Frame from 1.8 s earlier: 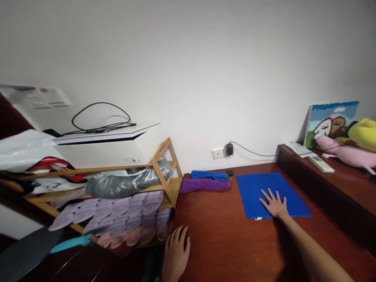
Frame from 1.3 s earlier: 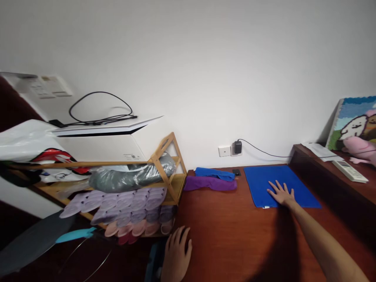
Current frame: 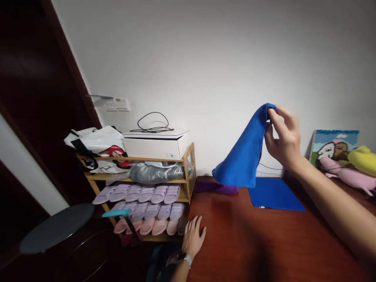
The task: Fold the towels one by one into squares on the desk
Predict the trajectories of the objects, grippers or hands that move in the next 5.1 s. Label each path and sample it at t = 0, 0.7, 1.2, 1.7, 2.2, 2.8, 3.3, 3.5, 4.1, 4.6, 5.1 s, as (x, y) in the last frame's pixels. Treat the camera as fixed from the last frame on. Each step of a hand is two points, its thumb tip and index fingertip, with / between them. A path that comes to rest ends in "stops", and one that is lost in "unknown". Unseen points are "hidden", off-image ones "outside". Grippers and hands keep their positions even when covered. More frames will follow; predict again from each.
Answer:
blue towel: (246, 155) (274, 243) (267, 263) (265, 268) (268, 231) (281, 247) (265, 209) (262, 230) (258, 246) (261, 248) (262, 251)
left hand: (203, 229)/(203, 217) (238, 259)/(237, 252) (236, 263)/(237, 256) (231, 243)/(228, 247) (217, 225)/(211, 227) (198, 218)/(199, 217) (183, 192)/(187, 188) (189, 240)/(194, 235) (195, 281)/(200, 276) (193, 267)/(195, 263) (197, 238)/(201, 236)
right hand: (263, 131)/(263, 111) (318, 198)/(316, 198) (291, 233)/(281, 229) (273, 227)/(273, 228) (337, 197)/(334, 195) (349, 229)/(347, 223) (353, 205)/(349, 201) (339, 246)/(338, 247) (339, 281)/(335, 278) outside (275, 233)/(269, 227)

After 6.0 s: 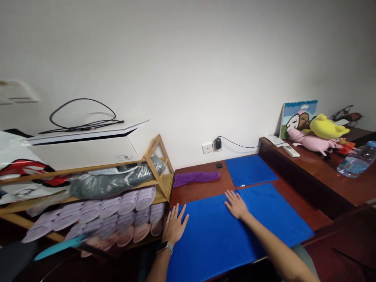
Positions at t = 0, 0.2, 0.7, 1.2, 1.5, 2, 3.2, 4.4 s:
right hand: (226, 202)/(225, 193) (260, 194)/(262, 186) (269, 192)/(272, 186) (262, 192)/(262, 185) (210, 208)/(208, 198) (254, 197)/(253, 188) (214, 207)/(212, 197) (254, 187)/(254, 186)

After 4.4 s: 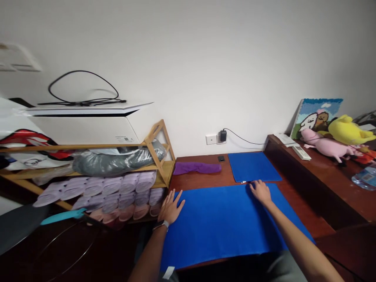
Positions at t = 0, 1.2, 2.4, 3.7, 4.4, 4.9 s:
left hand: (183, 200)/(181, 190) (183, 200)/(181, 190) (183, 200)/(181, 190) (183, 200)/(179, 190) (184, 201)/(179, 190) (183, 225)/(184, 209)
right hand: (254, 185)/(254, 183) (243, 185)/(240, 184) unknown

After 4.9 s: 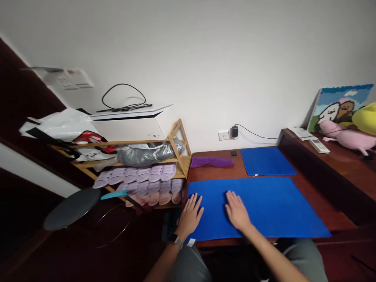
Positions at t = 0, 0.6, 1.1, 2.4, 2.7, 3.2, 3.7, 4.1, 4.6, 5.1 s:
left hand: (201, 207)/(201, 195) (202, 213)/(202, 200) (201, 212)/(201, 200) (201, 188)/(200, 180) (202, 189)/(200, 180) (202, 189)/(199, 181) stops
right hand: (228, 204)/(228, 192) (242, 209)/(242, 198) (303, 209)/(304, 199) (281, 183)/(284, 176) (287, 184)/(291, 178) (218, 190)/(217, 180) (255, 186)/(255, 178) (286, 185)/(288, 179) (285, 184)/(287, 177) (288, 178)/(286, 177)

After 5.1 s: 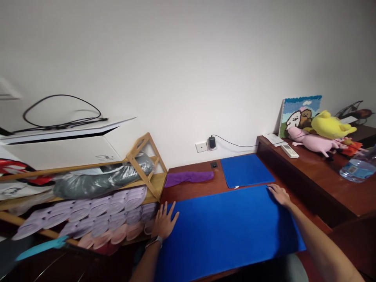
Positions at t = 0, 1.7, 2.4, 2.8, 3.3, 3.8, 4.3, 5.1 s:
blue towel: (226, 230) (227, 229) (183, 260) (176, 262) (178, 256) (161, 275) outside (216, 248)
right hand: (270, 188)/(268, 186) (272, 187)/(268, 184) (182, 194)/(180, 196) (165, 215)/(162, 216) (162, 216)/(158, 219) (163, 207)/(165, 205) (213, 189)/(212, 180) (268, 183)/(258, 178)

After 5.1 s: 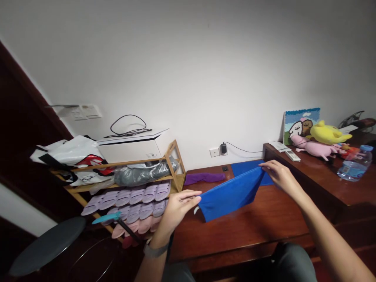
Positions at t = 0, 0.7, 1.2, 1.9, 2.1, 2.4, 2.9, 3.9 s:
blue towel: (230, 195) (222, 220) (222, 217) stops
left hand: (201, 196)/(199, 193) (199, 237)/(197, 225) (187, 250)/(193, 245) (205, 219)/(204, 209) (203, 219)/(204, 207) (225, 203)/(224, 194) (230, 198)/(227, 190) (226, 198)/(224, 188)
right hand: (263, 168)/(257, 166) (210, 202)/(204, 197) (239, 217)/(240, 208) (234, 196)/(236, 189) stops

